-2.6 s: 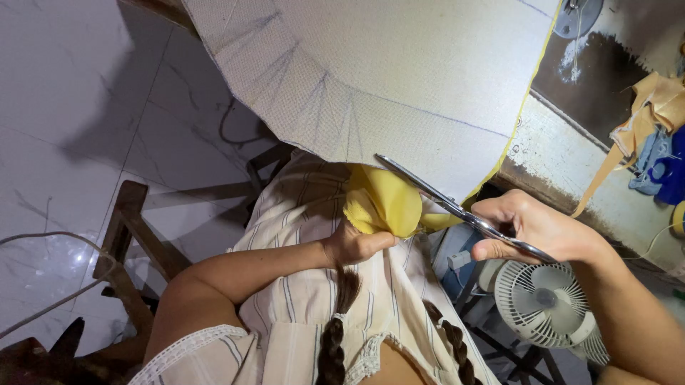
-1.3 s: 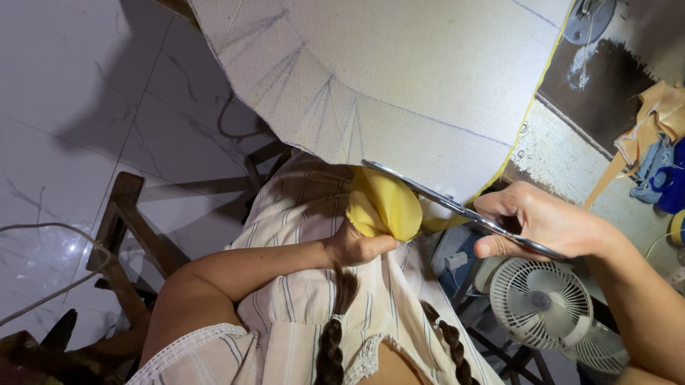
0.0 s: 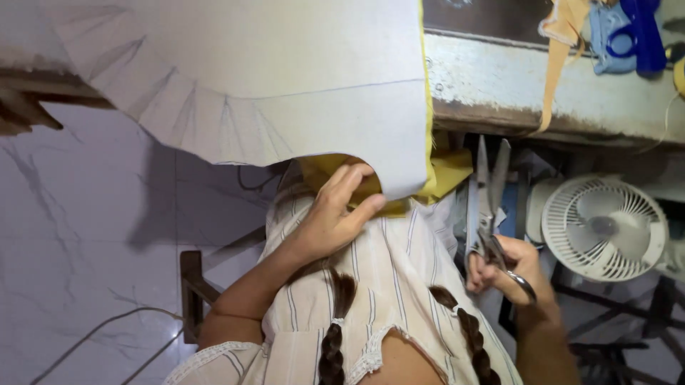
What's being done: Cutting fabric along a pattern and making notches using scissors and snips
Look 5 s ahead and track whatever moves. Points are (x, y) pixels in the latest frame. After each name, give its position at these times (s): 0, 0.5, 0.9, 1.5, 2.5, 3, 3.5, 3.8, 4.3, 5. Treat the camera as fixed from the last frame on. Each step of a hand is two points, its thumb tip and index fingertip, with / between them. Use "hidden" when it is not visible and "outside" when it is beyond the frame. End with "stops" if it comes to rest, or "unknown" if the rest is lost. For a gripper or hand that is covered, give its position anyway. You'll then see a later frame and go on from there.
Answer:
large metal tailor scissors: (487, 227) (454, 240) (448, 239) (444, 234) (437, 230) (439, 222) (436, 226) (437, 229) (437, 235) (439, 237)
white pattern piece backed with yellow fabric: (278, 59) (275, 45) (276, 41) (276, 38) (272, 29) (270, 26) (285, 34) (286, 38) (287, 41) (299, 42)
left hand: (384, 200)/(378, 172) (423, 168)/(424, 154) (423, 179)/(411, 144) (417, 183)/(405, 150) (420, 185)/(408, 152) (417, 192)/(408, 159) (427, 202)/(418, 167) (424, 205)/(418, 174) (421, 205)/(416, 176) (416, 236)/(418, 183)
right hand: (477, 276)/(474, 275) (448, 275)/(441, 275) (441, 275)/(438, 274) (434, 265)/(436, 274) (422, 264)/(440, 275) (424, 249)/(432, 261) (419, 240)/(425, 255) stops

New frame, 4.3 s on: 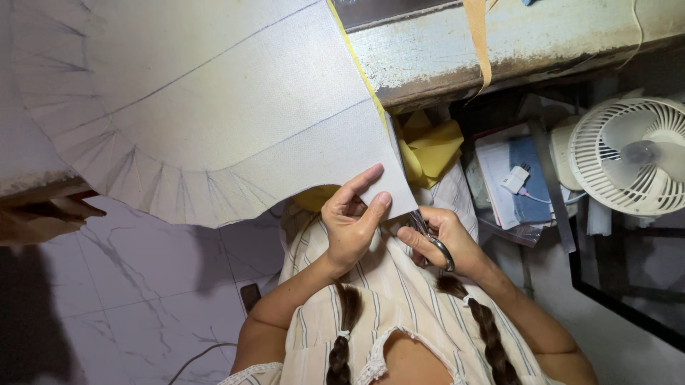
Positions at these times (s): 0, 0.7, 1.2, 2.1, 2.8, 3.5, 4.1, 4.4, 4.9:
white pattern piece backed with yellow fabric: (225, 86) (229, 84) (228, 79) stops
left hand: (386, 196)/(373, 169) (383, 228)/(365, 178) (355, 154)/(379, 121) stops
right hand: (397, 228)/(409, 241) (400, 226)/(415, 241) (399, 227)/(413, 240) (400, 228)/(417, 252) (397, 227)/(411, 247) (397, 225)/(410, 240) (395, 224)/(413, 234) (390, 224)/(410, 234) (391, 225)/(408, 240)

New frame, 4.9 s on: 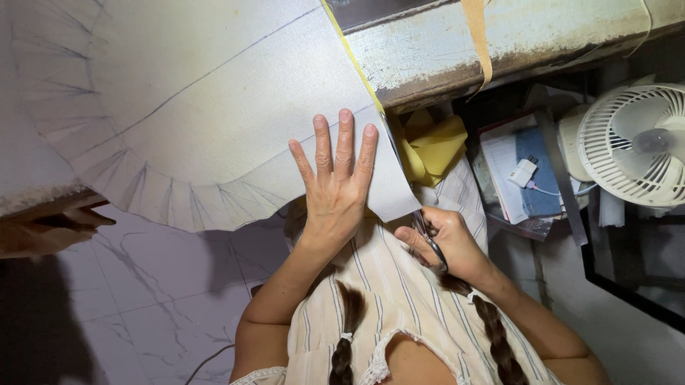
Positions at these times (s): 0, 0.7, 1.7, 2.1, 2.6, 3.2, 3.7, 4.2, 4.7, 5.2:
large metal tailor scissors: (420, 221) (422, 228) (412, 215) (411, 212) (414, 213) (414, 209) (413, 199) (412, 192) (416, 197) (410, 204)
white pattern piece backed with yellow fabric: (225, 90) (223, 101) (230, 117) (243, 124) (249, 132) (262, 143) (267, 154) (269, 160) (265, 168) (282, 165)
left hand: (360, 160)/(376, 128) (358, 176)/(378, 145) (367, 208)/(385, 173) (371, 224)/(392, 189) (383, 234)/(397, 196) (387, 250)/(402, 210) (386, 252)/(408, 222) (387, 258)/(410, 226) (353, 296)/(380, 216) (226, 21)/outside
right hand: (395, 229)/(413, 243) (397, 230)/(409, 239) (396, 233)/(405, 240) (394, 242)/(401, 230) (397, 231)/(403, 239) (400, 224)/(414, 233) (407, 214)/(410, 221) (398, 207)/(403, 209) (394, 211)/(400, 211) (390, 221)/(391, 214)

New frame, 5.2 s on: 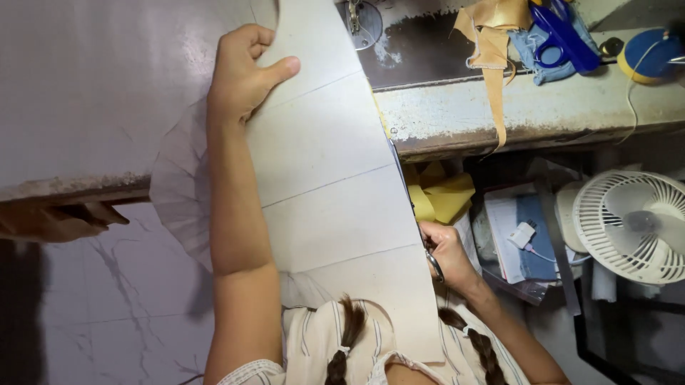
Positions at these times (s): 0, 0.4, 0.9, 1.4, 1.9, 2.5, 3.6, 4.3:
large metal tailor scissors: (424, 241) (413, 227) (406, 211) (405, 209) (405, 208) (400, 192) (395, 183) (392, 175)
white pattern piece backed with yellow fabric: (316, 187) (301, 191) (297, 189) (297, 190) (298, 189) (300, 192) (299, 198) (301, 198)
left hand: (298, 64)/(281, 44) (282, 64)/(250, 58) (283, 65)/(247, 58) (283, 63)/(244, 59) (285, 66)/(245, 61) (284, 66)/(257, 57) (284, 68)/(257, 55) (289, 70)/(263, 54)
right hand: (403, 255)/(405, 248) (398, 243)/(393, 233) (394, 231)/(394, 235) (391, 231)/(386, 232) (392, 236)/(409, 240) (389, 213)/(388, 220) (388, 206)/(394, 220) (377, 196)/(401, 212)

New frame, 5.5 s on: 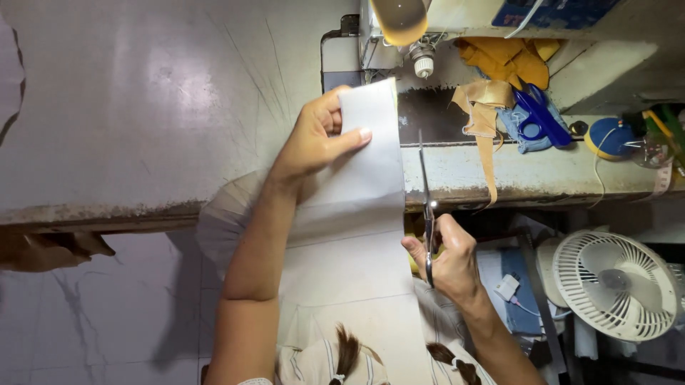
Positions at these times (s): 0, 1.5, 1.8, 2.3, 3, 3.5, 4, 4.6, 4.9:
large metal tailor scissors: (428, 209) (403, 195) (401, 192) (401, 193) (401, 188) stops
white pattern piece backed with yellow fabric: (332, 244) (312, 238) stops
left hand: (378, 134)/(371, 109) (369, 128)/(366, 129) (370, 127)/(367, 127) (370, 128)/(367, 128) (369, 126)/(366, 128) (369, 127)/(368, 129) (370, 128)/(368, 131) (370, 131)/(372, 130) (371, 130)/(374, 129)
right hand: (404, 238)/(430, 242) (384, 223)/(390, 241) (383, 225)/(393, 236) (381, 222)/(393, 240) (382, 214)/(393, 233) (377, 211)/(391, 232) (375, 216)/(394, 233) (380, 219)/(396, 235) (386, 215)/(397, 231)

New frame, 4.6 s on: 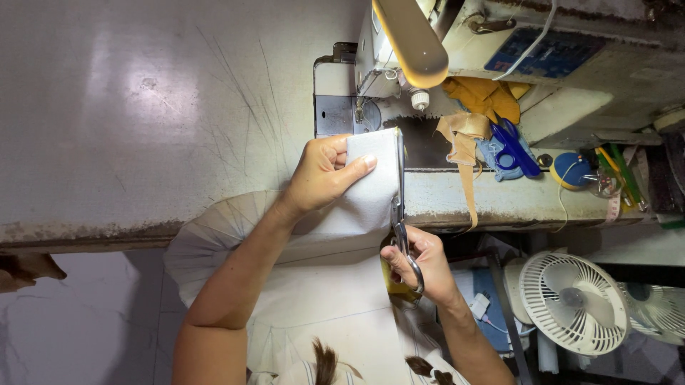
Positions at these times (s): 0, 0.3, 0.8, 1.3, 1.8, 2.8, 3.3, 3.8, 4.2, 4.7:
large metal tailor scissors: (400, 214) (401, 213) (402, 211) (436, 232) (516, 248) (518, 229) stops
white pattern piece backed with yellow fabric: (316, 267) (316, 268) (314, 266) (317, 271) (344, 281) (337, 275) stops
left hand: (372, 161)/(373, 160) (373, 160)/(376, 159) (373, 163)/(375, 161) (383, 165)/(389, 153) (433, 205)/(439, 196) (428, 209)/(428, 204) (429, 208)/(427, 205) stops
right hand: (378, 247)/(393, 263) (385, 243)/(395, 259) (379, 243)/(396, 259) (419, 264)/(431, 278) (520, 290)/(555, 288) (529, 276)/(584, 251) (530, 275)/(585, 251) (530, 275)/(587, 250) (531, 273)/(587, 251) (534, 282)/(581, 255)

